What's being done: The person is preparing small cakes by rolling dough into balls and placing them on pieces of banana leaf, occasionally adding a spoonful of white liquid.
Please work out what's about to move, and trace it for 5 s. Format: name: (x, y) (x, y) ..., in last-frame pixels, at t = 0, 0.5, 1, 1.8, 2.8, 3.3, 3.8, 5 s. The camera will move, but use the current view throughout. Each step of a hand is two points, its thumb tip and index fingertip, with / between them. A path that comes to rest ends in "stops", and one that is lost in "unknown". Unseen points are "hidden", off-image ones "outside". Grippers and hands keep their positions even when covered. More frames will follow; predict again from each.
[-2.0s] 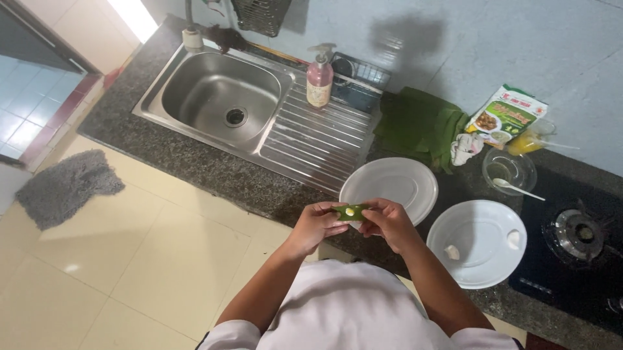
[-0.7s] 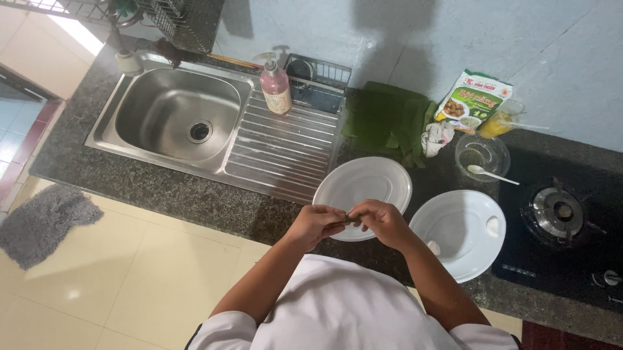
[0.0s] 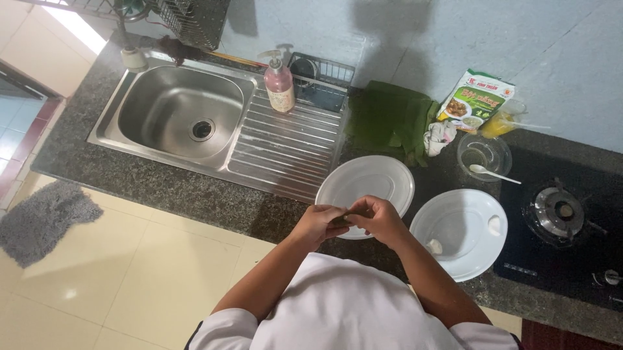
small banana leaf parcel with dough: (343, 221) (350, 219) (347, 222) (350, 224) (350, 226) (349, 225) (349, 221) (370, 200)
left hand: (345, 207)/(346, 213) (344, 209)/(349, 208) (339, 204)/(349, 214) (349, 231)/(348, 220) (344, 228)/(347, 221) (343, 226)/(347, 221) (346, 222)/(347, 215) (380, 207)/(376, 206)
right hand: (349, 217)/(352, 212) (361, 212)/(355, 209) (362, 217)/(352, 219) (353, 225)/(349, 218) (356, 228)/(352, 223) (356, 223)/(350, 223) (353, 223)/(350, 219) (375, 208)/(374, 209)

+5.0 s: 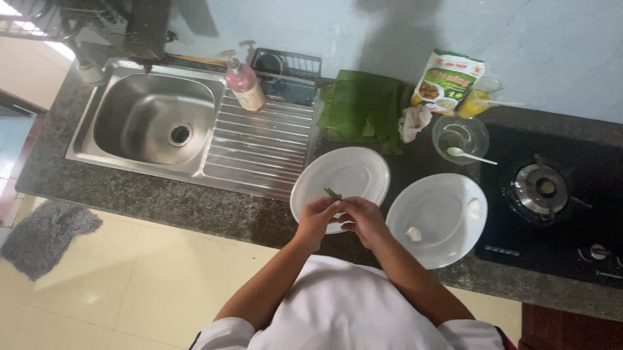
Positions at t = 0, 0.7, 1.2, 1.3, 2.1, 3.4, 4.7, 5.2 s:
small banana leaf parcel with dough: (334, 195) (339, 201) (335, 204) (336, 203) (352, 179) (360, 201) (341, 194) hidden
wide banana leaf strip: hidden hidden hidden hidden (370, 177) (363, 212) (403, 201) (390, 215)
left hand: (342, 202)/(340, 200) (343, 200)/(341, 201) (338, 201)/(337, 203) (339, 200)/(338, 202) (354, 169)/(359, 170) (367, 193)/(367, 194) (338, 182)/(334, 183) (394, 196)/(395, 192)
right hand: (339, 203)/(340, 203) (403, 166)/(407, 156) (417, 128)/(418, 127) (425, 117)/(427, 116) (401, 207)/(398, 204) (370, 202)/(369, 199) (417, 196)/(415, 195) (394, 203)/(394, 199)

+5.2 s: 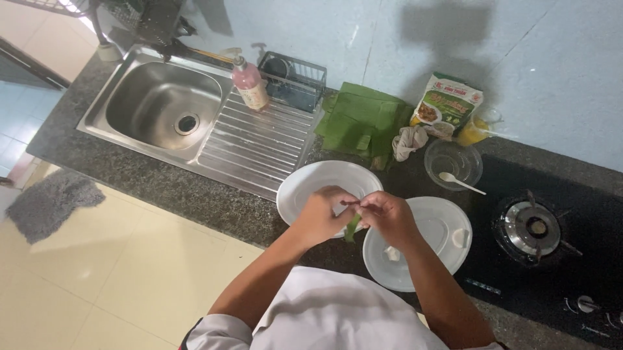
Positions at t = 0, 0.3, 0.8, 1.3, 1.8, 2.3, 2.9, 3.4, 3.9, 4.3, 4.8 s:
wide banana leaf strip: (351, 225) (348, 228) (335, 220) (174, 185) (362, 174) hidden hidden hidden hidden hidden hidden
thin banana leaf tie: hidden hidden hidden hidden (394, 223) (423, 221) (391, 193) (368, 199) (327, 212) (344, 222) (344, 223)
left hand: (356, 205)/(359, 201) (350, 218)/(350, 214) (322, 196)/(329, 194) (134, 204)/(140, 201) (350, 154)/(350, 161) (357, 137)/(354, 134) (369, 216)/(376, 213) (314, 214)/(318, 213) (316, 190)/(318, 190) (342, 207)/(346, 203) (342, 211)/(344, 206)
right hand: (359, 214)/(361, 209) (356, 219)/(356, 216) (354, 226)/(355, 223) (482, 231)/(481, 221) (425, 232)/(422, 234) (427, 217)/(424, 209) (410, 178)/(409, 179) (417, 189)/(417, 190) (350, 231)/(358, 214) (354, 209)/(352, 202) (355, 207)/(355, 203)

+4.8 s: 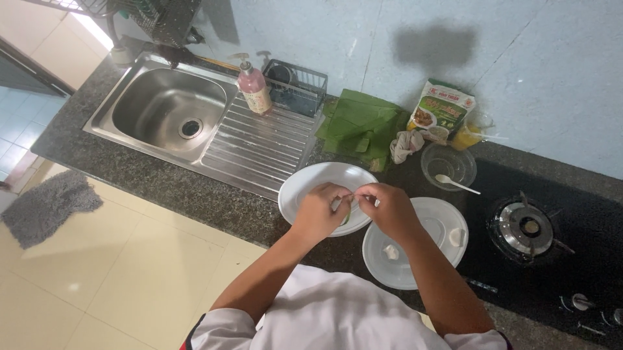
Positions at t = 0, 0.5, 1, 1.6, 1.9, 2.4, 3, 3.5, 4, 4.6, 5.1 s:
thin banana leaf tie: (348, 212) (349, 217) (343, 203) (325, 197) (314, 193) (300, 188) (312, 177) (345, 202) (345, 213) (350, 214) (331, 224)
left hand: (346, 199)/(348, 195) (348, 202)/(344, 202) (328, 189)/(335, 192) (166, 186)/(160, 187) (234, 180)/(238, 182) (290, 182)/(296, 184) (297, 172)/(301, 172) (296, 185)/(301, 187) (347, 216)/(352, 210) (346, 214)/(344, 216) (325, 201)/(326, 203)
right hand: (358, 197)/(357, 194) (355, 203)/(354, 198) (354, 205)/(353, 205) (494, 190)/(495, 194) (419, 189)/(418, 189) (401, 149)/(399, 155) (367, 166)/(370, 165) (361, 206)/(357, 208) (350, 217)/(349, 220) (353, 218)/(352, 215) (386, 184)/(389, 184)

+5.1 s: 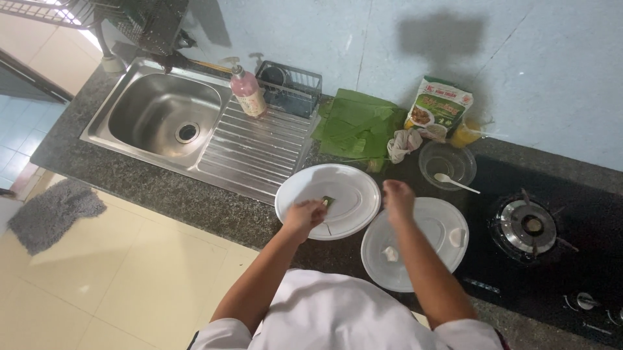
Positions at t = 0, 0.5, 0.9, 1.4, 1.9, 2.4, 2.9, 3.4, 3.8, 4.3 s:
small banana leaf parcel with dough: (325, 203) (325, 203) (325, 203) (325, 206) (326, 203) (327, 206) (326, 209) (332, 203) (349, 206) (348, 220)
thin banana leaf tie: (327, 226) (338, 215) (347, 207) (357, 197) (360, 207) (355, 200) (351, 193) (346, 187) (366, 187) (361, 196)
left hand: (320, 202)/(322, 204) (316, 195)/(318, 195) (320, 194)/(322, 195) (317, 211)/(315, 209) (328, 208)/(315, 204) (328, 218)/(318, 208) (329, 219)/(321, 209) (321, 197)/(326, 198) (334, 207)/(343, 200) (331, 219)/(342, 213)
right hand: (383, 183)/(386, 183) (338, 202)/(340, 191) (341, 201)/(342, 202) (362, 206)/(361, 207) (356, 209)/(359, 207) (338, 202)/(338, 199) (335, 202)/(336, 200) (345, 195)/(344, 195) (364, 204)/(360, 198) (363, 230)/(363, 206)

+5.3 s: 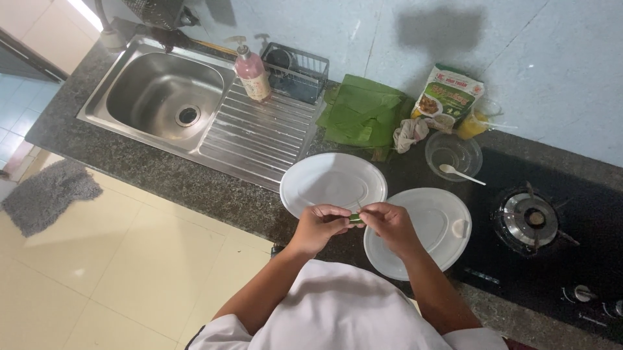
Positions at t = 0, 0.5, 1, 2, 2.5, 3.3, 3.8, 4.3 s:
small banana leaf parcel with dough: (355, 218) (354, 224) (355, 228) (356, 207) (351, 202) (348, 198) (351, 212) (354, 213)
thin banana leaf tie: (358, 206) hidden hidden hidden hidden (351, 208) (346, 200) (351, 207)
left hand: (349, 221)/(349, 213) (351, 227)/(351, 218) (351, 227)/(354, 226) (354, 214)/(354, 212) (350, 206)/(349, 207) (344, 201)/(342, 200) (348, 210)/(351, 207) (352, 217)/(353, 214)
right hand: (361, 215)/(360, 211) (362, 225)/(361, 220) (362, 228)/(357, 228) (364, 201)/(359, 196) (356, 203)/(356, 198) (355, 213)/(356, 210) (359, 211)/(357, 208) (358, 218)/(356, 203)

